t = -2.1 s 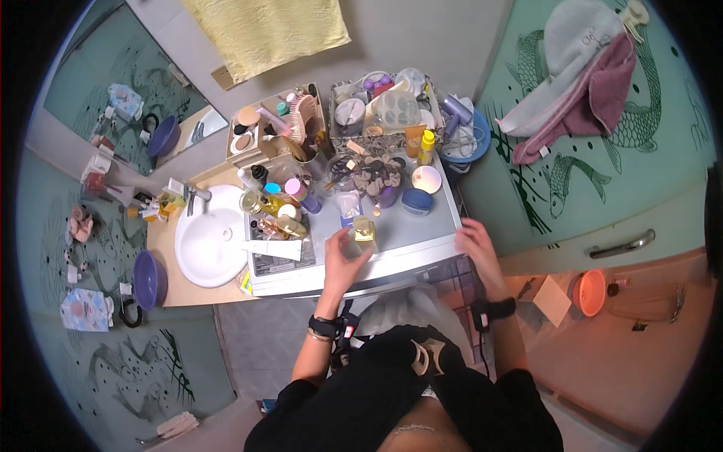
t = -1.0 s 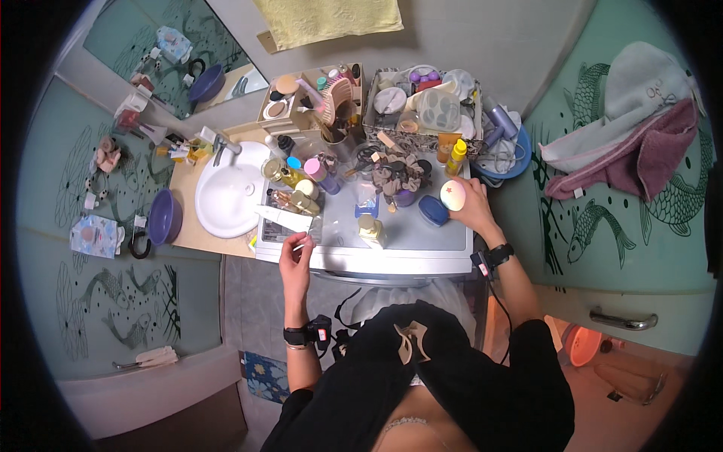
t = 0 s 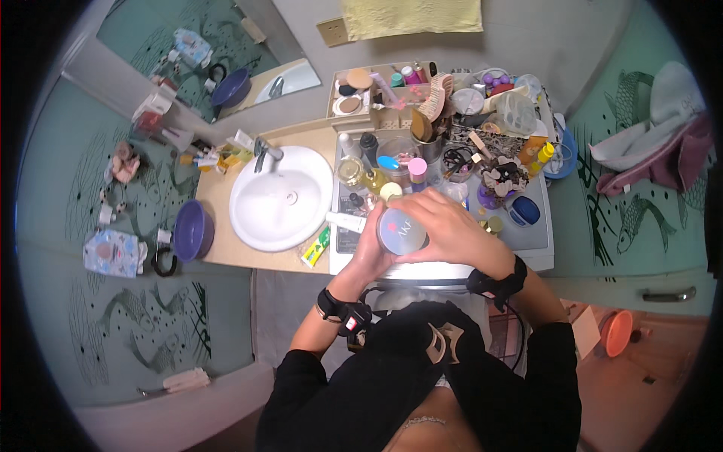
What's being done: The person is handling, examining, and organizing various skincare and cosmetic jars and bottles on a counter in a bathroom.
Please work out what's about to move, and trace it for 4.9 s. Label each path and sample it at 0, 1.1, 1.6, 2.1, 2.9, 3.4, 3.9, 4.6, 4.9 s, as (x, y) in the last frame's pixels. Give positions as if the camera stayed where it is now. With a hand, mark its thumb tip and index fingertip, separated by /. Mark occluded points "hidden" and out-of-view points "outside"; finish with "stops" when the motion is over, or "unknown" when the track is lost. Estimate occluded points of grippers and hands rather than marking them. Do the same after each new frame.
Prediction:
round powder jar with iridescent lid: (402, 231) (397, 218) (394, 212) (384, 208) (399, 217) (400, 210) (393, 219) (386, 239) (393, 224)
left hand: (380, 202)/(414, 204) (371, 195)/(408, 193) (379, 193)/(411, 188) (370, 190)/(409, 200) (369, 200)/(386, 180) (400, 236)/(399, 184) (384, 236)/(383, 202) (375, 233)/(379, 216) (362, 204)/(382, 204)
right hand: (406, 254)/(400, 205) (394, 234)/(397, 190) (388, 217)/(391, 187) (395, 253)/(402, 177) (391, 252)/(417, 180) (391, 241)/(416, 179) (396, 243)/(413, 202) (399, 261)/(405, 228) (396, 247)/(410, 223)

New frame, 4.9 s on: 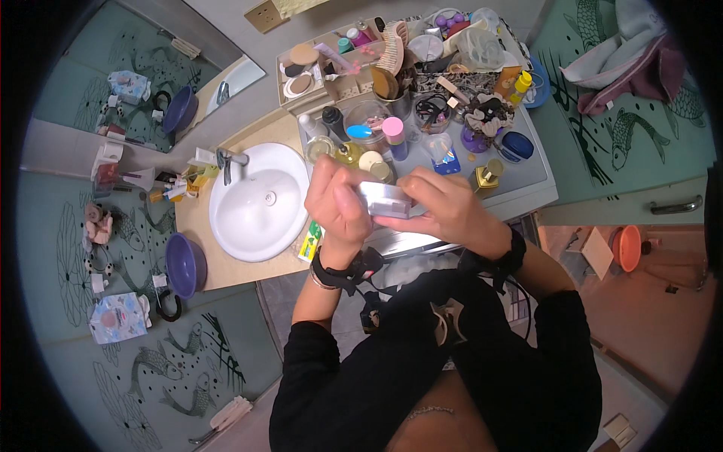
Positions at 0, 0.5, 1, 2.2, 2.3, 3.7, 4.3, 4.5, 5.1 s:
round powder jar with iridescent lid: (385, 200) (371, 181) (380, 177) (405, 159) (405, 161) (406, 176) (409, 195) (438, 204) (541, 140)
left hand: (344, 188)/(367, 180) (317, 175)/(356, 166) (362, 173)/(382, 144) (408, 197)/(388, 125) (408, 198)/(387, 125) (422, 199)/(394, 149) (396, 178)/(392, 170) (386, 176)/(386, 170) (311, 191)/(319, 192)
right hand: (394, 222)/(403, 192) (386, 208)/(367, 169) (376, 214)/(386, 144) (413, 161)/(403, 138) (411, 162)/(402, 139) (431, 141)/(391, 161) (430, 157)/(391, 196) (455, 182)/(425, 184) (549, 139)/(547, 135)

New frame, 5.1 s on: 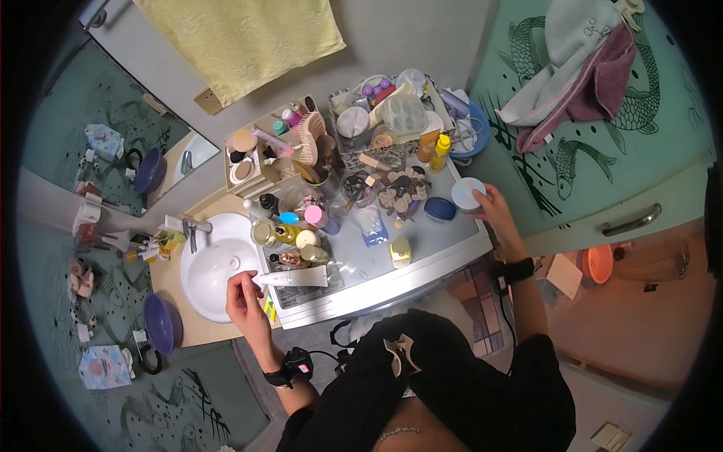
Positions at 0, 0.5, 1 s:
round powder jar with iridescent lid: (469, 194) (438, 193) hidden
left hand: (248, 279)/(255, 278) (247, 296)/(248, 295) (268, 279)/(261, 275)
right hand: (476, 193)/(476, 187) (444, 194)/(446, 186) (410, 212)/(401, 164)

